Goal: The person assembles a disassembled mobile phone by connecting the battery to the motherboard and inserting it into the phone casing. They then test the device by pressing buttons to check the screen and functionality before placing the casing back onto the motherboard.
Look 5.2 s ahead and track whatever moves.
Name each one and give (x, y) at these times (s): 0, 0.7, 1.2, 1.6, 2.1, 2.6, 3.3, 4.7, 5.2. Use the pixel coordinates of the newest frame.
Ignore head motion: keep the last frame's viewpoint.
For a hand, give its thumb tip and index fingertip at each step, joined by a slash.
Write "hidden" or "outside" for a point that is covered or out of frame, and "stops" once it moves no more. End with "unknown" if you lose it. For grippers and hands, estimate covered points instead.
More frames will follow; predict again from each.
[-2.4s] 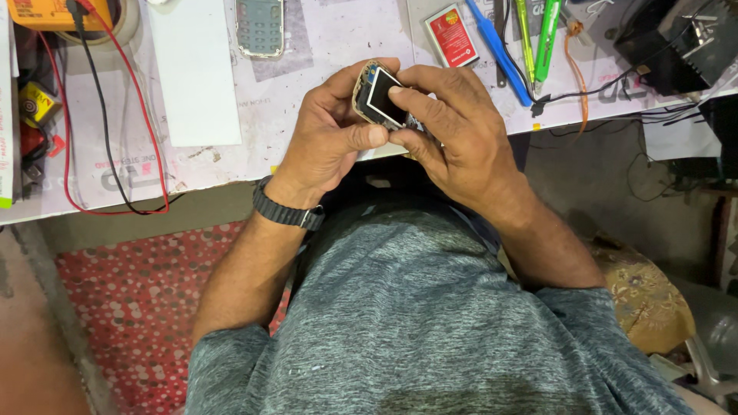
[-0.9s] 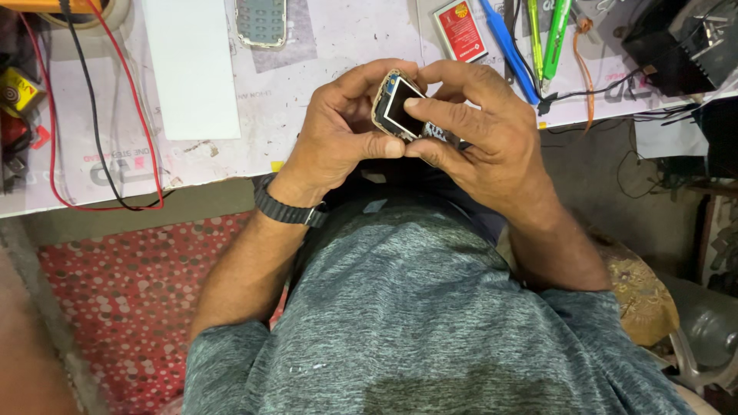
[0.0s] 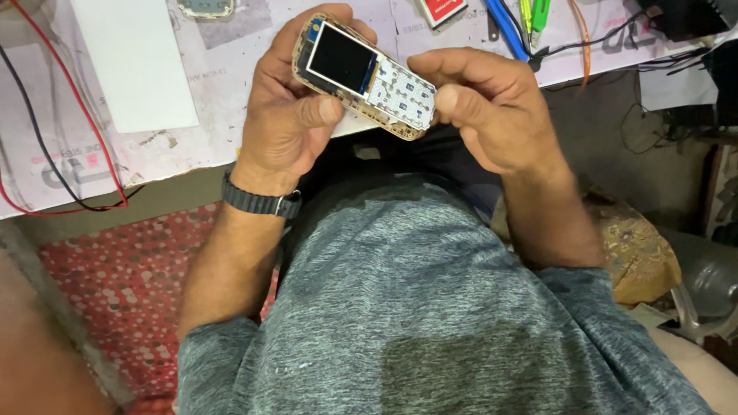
phone motherboard with screen: (369, 77) (377, 79) (376, 80) (377, 82) (384, 93) (388, 84) (436, 51) (396, 79) (392, 97)
beige phone casing frame: (360, 101) (366, 103) (367, 105) (369, 107) (369, 109) (361, 99) (359, 88) (149, 70) (149, 70)
left hand: (335, 114)/(339, 16) (355, 121)/(349, 29) (360, 125)/(349, 32) (363, 127)/(352, 35) (369, 131)/(363, 40) (356, 122)/(361, 33) (333, 95)/(355, 18) (368, 92)/(373, 6) (385, 124)/(403, 47)
right hand: (444, 99)/(420, 60) (402, 125)/(407, 81) (409, 122)/(409, 83) (411, 124)/(413, 81) (404, 135)/(388, 74) (412, 128)/(397, 73) (479, 85)/(427, 35) (455, 98)/(389, 65) (437, 109)/(381, 83)

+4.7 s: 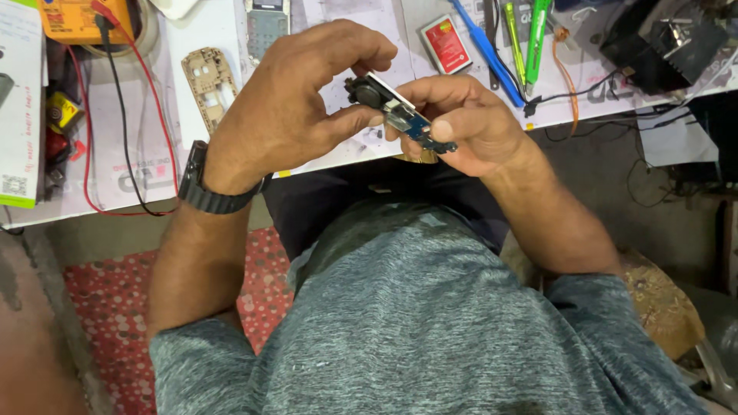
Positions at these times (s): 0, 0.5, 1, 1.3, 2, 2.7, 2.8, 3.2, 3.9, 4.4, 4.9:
phone motherboard with screen: (399, 112) (396, 125) (392, 129) (389, 123) (394, 131) (369, 131) (364, 126) (361, 122) (362, 141) (367, 142) (360, 140)
left hand: (377, 120)/(382, 58) (390, 144)/(404, 86) (381, 137)/(384, 118) (376, 136)/(379, 118) (383, 138)/(390, 119) (362, 139)/(367, 118) (357, 135)/(362, 114) (353, 129)/(358, 103) (353, 147)/(357, 125) (358, 148)/(361, 126) (351, 145)/(358, 123)
right hand: (445, 127)/(395, 104) (431, 136)/(388, 118) (438, 106)/(399, 116) (444, 141)/(425, 101) (403, 145)/(424, 123) (425, 163)/(443, 131) (431, 173)/(450, 138) (445, 182)/(458, 144) (508, 146)/(523, 92) (551, 146)/(569, 76) unknown

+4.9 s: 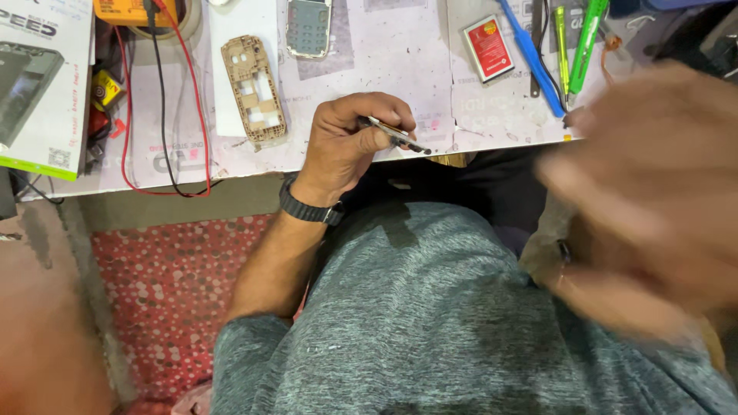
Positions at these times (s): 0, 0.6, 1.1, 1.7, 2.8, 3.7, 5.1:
phone motherboard with screen: (394, 136) (417, 98) (425, 86) (425, 89) (421, 89) (417, 84) (427, 126)
left hand: (385, 140)/(394, 119) (403, 118)/(408, 99) (396, 110)/(413, 93) (390, 106)/(412, 91) (368, 93)/(408, 91) (401, 121)/(406, 88) (407, 131)/(403, 83)

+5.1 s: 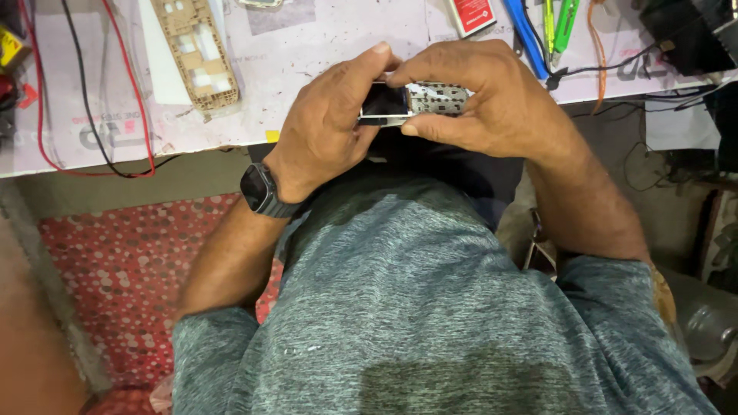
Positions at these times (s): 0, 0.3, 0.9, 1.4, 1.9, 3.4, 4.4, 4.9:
phone motherboard with screen: (409, 101) (414, 84) (416, 51) (436, 43) (410, 31) (405, 60) (383, 59) (372, 63)
beige phone casing frame: (196, 48) (196, 48) (197, 37) (331, 44) (371, 48) (371, 60) (368, 78) (355, 82)
left hand: (386, 106)/(381, 50) (338, 109)/(316, 36) (210, 20)/outside outside (341, 44)/outside (367, 84)/outside (336, 64)/(368, 5) (310, 45)/(357, 13)
right hand: (408, 132)/(400, 81) (413, 109)/(405, 70) (435, 66)/(423, 34) (471, 43)/(430, 25) (413, 65)/(427, 15) (389, 88)/(410, 37) (395, 102)/(416, 40) (433, 110)/(431, 61)

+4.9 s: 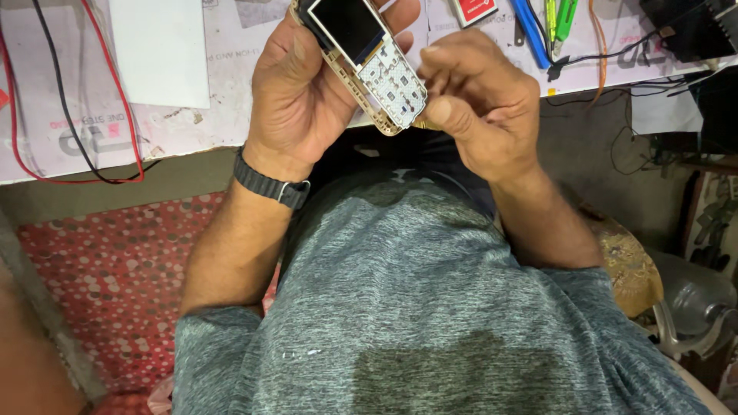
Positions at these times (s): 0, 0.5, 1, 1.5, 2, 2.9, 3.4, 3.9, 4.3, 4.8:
phone motherboard with screen: (369, 58) (372, 63) (366, 59) (365, 61) (368, 64) (396, 146) (405, 183) (407, 189) stops
beige phone casing frame: (351, 78) (356, 82) (346, 73) (344, 69) (346, 71) (374, 140) (387, 176) (389, 182) stops
left hand: (300, 40)/(351, 2) (330, 55)/(367, 11) (374, 78)/(357, 22) (368, 75)/(359, 35) (378, 89)/(370, 10) (388, 164)/(418, 108) (397, 200)/(426, 159) (395, 204)/(426, 166) stops
right hand: (435, 108)/(432, 54) (407, 96)/(408, 55) (400, 90)/(400, 55) (392, 101)/(394, 58) (394, 90)/(390, 64) (440, 93)/(437, 82) (430, 155)/(408, 140) (428, 160)/(411, 151) stops

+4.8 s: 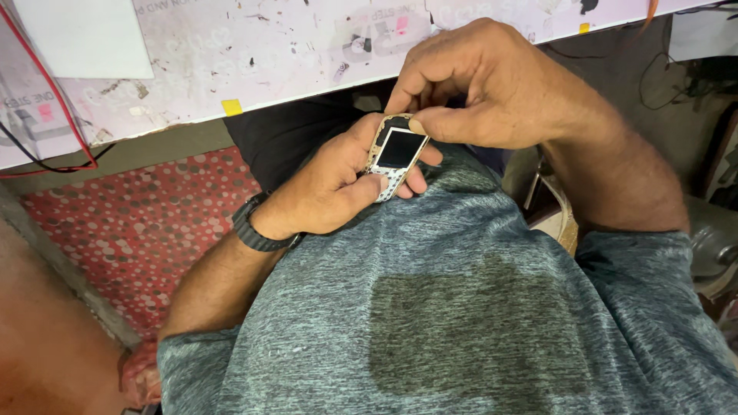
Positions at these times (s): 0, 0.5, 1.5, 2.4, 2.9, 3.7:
phone motherboard with screen: (395, 159) (378, 139) (378, 133) (387, 140) (383, 144) (378, 151)
beige phone casing frame: (374, 153) (354, 135) (354, 125) (364, 130) (360, 139) (355, 143)
left hand: (379, 178)/(417, 132) (373, 162)/(395, 89) (377, 155)/(373, 54) (384, 167)/(393, 120) (380, 170)/(392, 134) (380, 168)/(366, 90)
right hand: (419, 120)/(401, 114) (399, 145)/(403, 78) (396, 140)/(416, 93) (431, 111)/(419, 46) (407, 98)/(397, 63) (384, 112)/(370, 79)

